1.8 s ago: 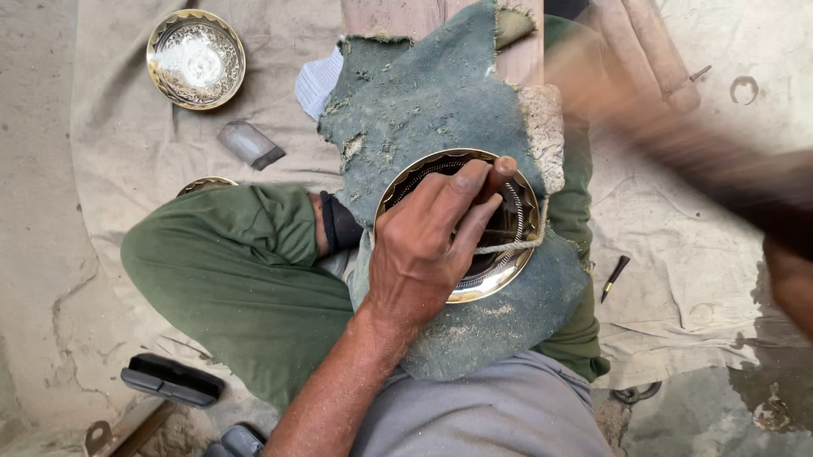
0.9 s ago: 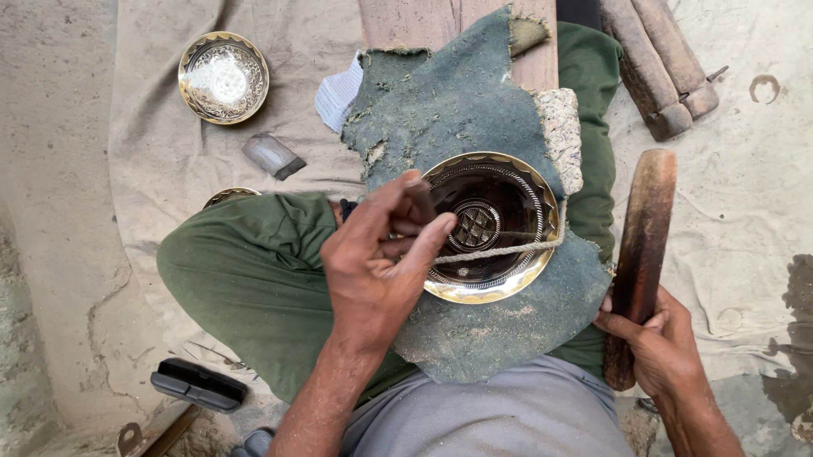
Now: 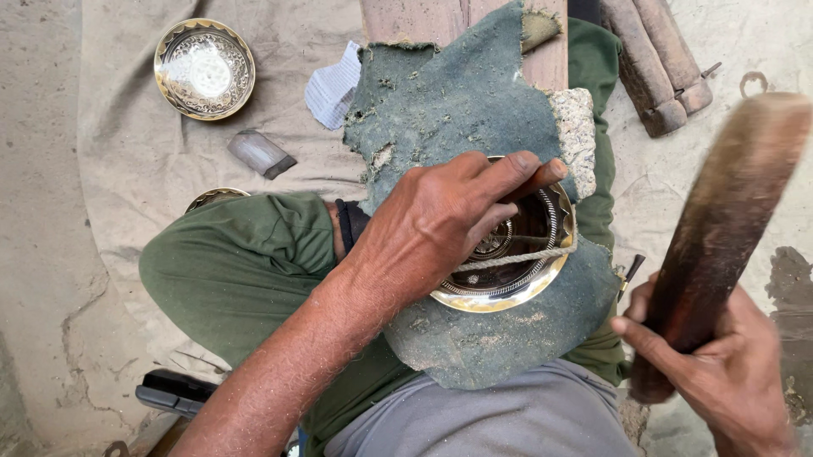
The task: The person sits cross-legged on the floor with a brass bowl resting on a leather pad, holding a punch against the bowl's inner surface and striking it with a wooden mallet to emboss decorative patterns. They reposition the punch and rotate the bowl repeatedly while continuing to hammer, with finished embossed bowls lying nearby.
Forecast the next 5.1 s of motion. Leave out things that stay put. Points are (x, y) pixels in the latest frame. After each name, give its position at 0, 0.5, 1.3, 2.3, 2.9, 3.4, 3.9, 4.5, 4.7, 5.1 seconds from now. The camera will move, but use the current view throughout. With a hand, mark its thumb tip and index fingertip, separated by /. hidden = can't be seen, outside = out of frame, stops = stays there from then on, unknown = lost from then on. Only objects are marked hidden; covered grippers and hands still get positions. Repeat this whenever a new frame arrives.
wooden mallet stick: (719, 248) (701, 264) (657, 266) (647, 265) (716, 266) (672, 278) (747, 294) (731, 284) (754, 232) (647, 161)
metal punch: (536, 182) (555, 198) (560, 206) (554, 214) (557, 208) (554, 217) (554, 188) (498, 175) (494, 173) (472, 177)
left hand: (510, 213)/(540, 159) (515, 205)/(557, 175) (527, 209)/(571, 184) (538, 224)/(553, 203) (524, 213)/(562, 190) (526, 227)/(551, 203) (514, 212)/(551, 175) (496, 211)/(500, 155) (491, 208)/(487, 149) (475, 201)/(461, 150)
right hand: (625, 321)/(647, 296) (639, 325)/(669, 302) (631, 322)/(664, 306) (630, 311)/(657, 301) (641, 313)/(666, 305) (636, 312)/(663, 298) (642, 302)/(664, 294) (637, 320)/(649, 289) (649, 288)/(665, 273) (703, 225)/(720, 181)

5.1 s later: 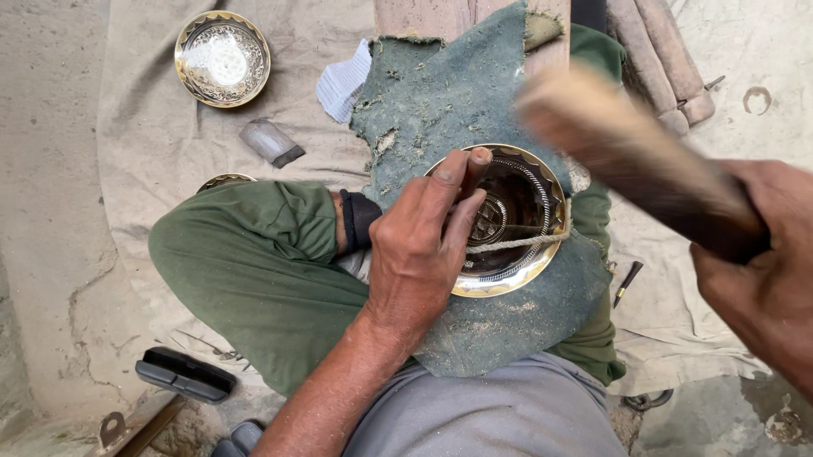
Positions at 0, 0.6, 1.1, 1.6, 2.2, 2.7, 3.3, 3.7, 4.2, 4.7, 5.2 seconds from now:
wooden mallet stick: (648, 168) (593, 84) (581, 146) (583, 107) (584, 147) (589, 123) (595, 164) (621, 262) (600, 368) (600, 368) (613, 290)
metal punch: (474, 173) (450, 180) (457, 178) (460, 176) (461, 177) (464, 176) (468, 186) (352, 225) (425, 252) (433, 256) (480, 189)
pale cord: (500, 245) (500, 245) (500, 245) (500, 245) (500, 245) (500, 245) (500, 245) (500, 245) (494, 246) (490, 259) (503, 255)
left hand: (476, 197)/(464, 145) (467, 201)/(444, 159) (468, 199)/(451, 160) (470, 200)/(453, 161) (473, 201)/(453, 162) (471, 202)/(453, 162) (471, 205)/(455, 171) (380, 241)/(339, 201) (427, 275)/(423, 241) (422, 270)/(424, 237) (494, 214)/(481, 173)
right hand: (700, 232)/(719, 189) (706, 191)/(678, 126) (673, 173)/(669, 119) (684, 166)/(672, 119) (693, 179)/(688, 136) (704, 190)/(696, 146) (701, 208)/(700, 168) (595, 290)/(614, 256) (566, 225)/(573, 202) (572, 239)/(575, 222) (601, 329)/(640, 258)

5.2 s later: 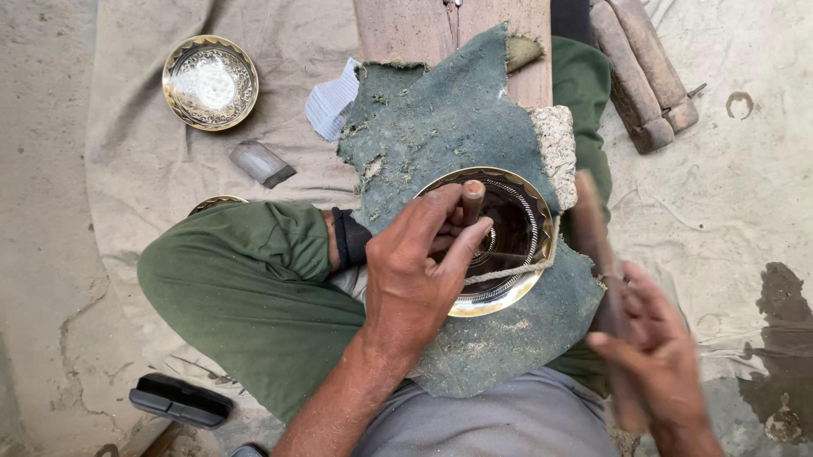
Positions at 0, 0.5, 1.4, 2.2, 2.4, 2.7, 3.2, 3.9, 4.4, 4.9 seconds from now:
wooden mallet stick: (607, 298) (706, 171) (764, 266) (656, 162) (616, 161) (617, 171) (623, 180) (682, 203) (787, 218) (782, 212)
metal punch: (471, 204) (471, 199) (479, 191) (500, 186) (497, 196) (495, 192) (504, 194) (536, 208) stops
left hand: (486, 228)/(472, 188) (487, 225)/(471, 184) (493, 219)/(478, 168) (499, 216)/(490, 164) (498, 220)/(491, 174) (500, 219)/(489, 173) (503, 221)/(493, 172) (514, 236)/(536, 186) (521, 240)/(545, 194) (519, 236)/(544, 188)
right hand: (599, 336)/(633, 263) (672, 274)/(700, 244) (701, 262)/(732, 241) (706, 221)/(703, 180) (687, 210)/(680, 182) (699, 214)/(683, 170) (694, 210)/(680, 170) (673, 282)/(693, 257) (708, 276)/(725, 237) (707, 280)/(721, 255)

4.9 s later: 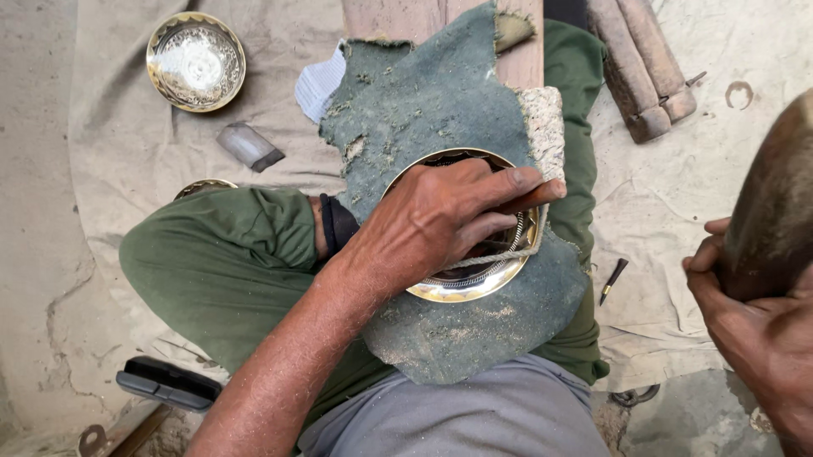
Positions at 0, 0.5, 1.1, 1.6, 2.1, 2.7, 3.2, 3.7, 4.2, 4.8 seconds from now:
wooden mallet stick: (775, 203) (697, 208) (741, 189) (762, 187) (667, 212) (739, 173) (788, 257) (790, 232) (618, 150) (680, 75)
metal punch: (533, 197) (534, 195) (533, 191) (534, 194) (530, 195) (535, 189) (534, 187) (453, 184) stops
left hand: (509, 224)/(535, 175) (512, 219)/(535, 168) (511, 219)/(534, 167) (511, 223)/(536, 169) (512, 218)/(534, 167) (510, 215)/(534, 165) (513, 210)/(535, 160) (476, 210)/(451, 169) (474, 207)/(448, 169) (475, 207)/(455, 172)
right hand: (698, 272)/(714, 247) (705, 272)/(700, 245) (696, 260)/(709, 237) (701, 252)/(698, 223) (720, 253)/(718, 225) (713, 250)/(724, 225) (735, 231)/(755, 213) (718, 225)/(742, 201) (713, 188)/(708, 137) (689, 168)/(677, 100)

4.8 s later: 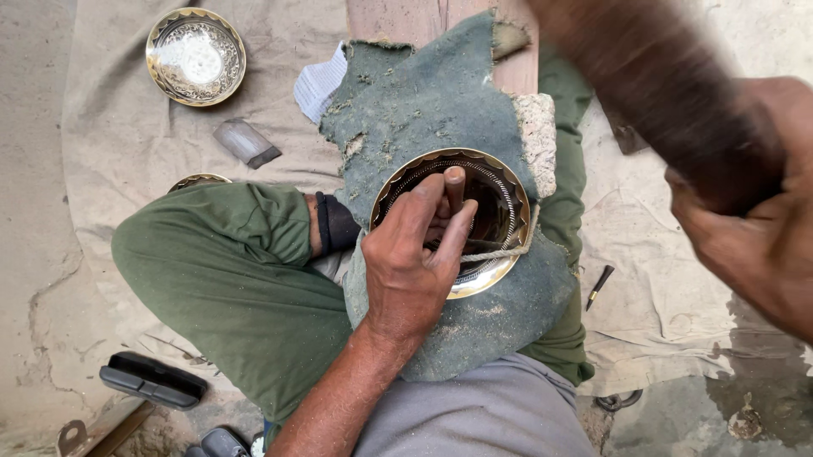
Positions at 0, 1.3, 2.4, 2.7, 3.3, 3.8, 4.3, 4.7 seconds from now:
wooden mallet stick: (667, 89) (574, 148) (602, 128) (750, 81) (631, 110) (715, 94) (638, 118) (618, 164)
metal punch: (453, 189) (458, 183) (461, 179) (468, 176) (461, 175) (474, 172) (468, 169) (475, 172)
left hand: (469, 209)/(450, 174) (471, 204)/(450, 173) (472, 201)/(454, 168) (478, 204)/(458, 164) (472, 199)/(450, 160) (480, 201)/(462, 158) (475, 196)/(459, 154) (481, 195)/(465, 152)
right hand: (674, 178)/(664, 112) (681, 180)/(670, 137) (716, 188)/(703, 167) (686, 182)/(670, 150) (695, 179)/(700, 139) (702, 183)/(689, 148) (709, 191)/(705, 151) (702, 201)/(682, 165)

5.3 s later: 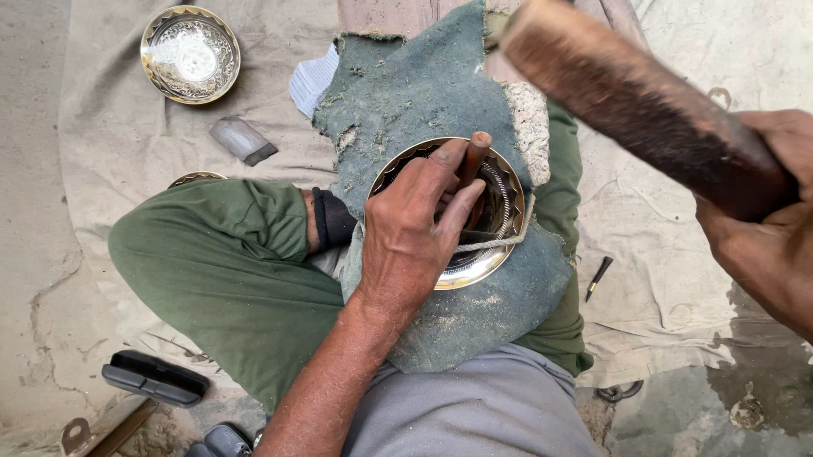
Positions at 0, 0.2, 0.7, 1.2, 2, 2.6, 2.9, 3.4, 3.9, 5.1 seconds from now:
wooden mallet stick: (648, 110) (622, 154) (770, 124) (699, 128) (620, 171) (599, 287) (682, 269) (732, 317) (704, 243) (564, 325)
metal punch: (474, 157) (486, 170) (473, 172) (470, 175) (486, 186) (366, 236) (479, 172) (517, 199) (535, 215) (393, 242)
dark-centred brass bowl: (446, 213) (446, 213) (446, 213) (446, 213) (446, 213) (446, 213) (446, 213) (446, 213) (446, 213) (443, 197)
left hand: (479, 189)/(464, 140) (482, 192)/(473, 147) (481, 201)/(468, 154) (478, 203)/(463, 158) (482, 209)/(472, 165) (401, 251)/(370, 207) (479, 206)/(477, 155) (495, 225)/(521, 175) (498, 224)/(526, 198) (413, 252)/(381, 213)
right hand: (694, 193)/(701, 156) (709, 183)/(713, 145) (709, 196)/(729, 167) (724, 211)/(725, 190) (695, 228)/(702, 194) (567, 323)/(578, 296) (599, 322)/(621, 290) (642, 317)/(653, 323) (675, 279)/(697, 280) (493, 183)/(507, 189)

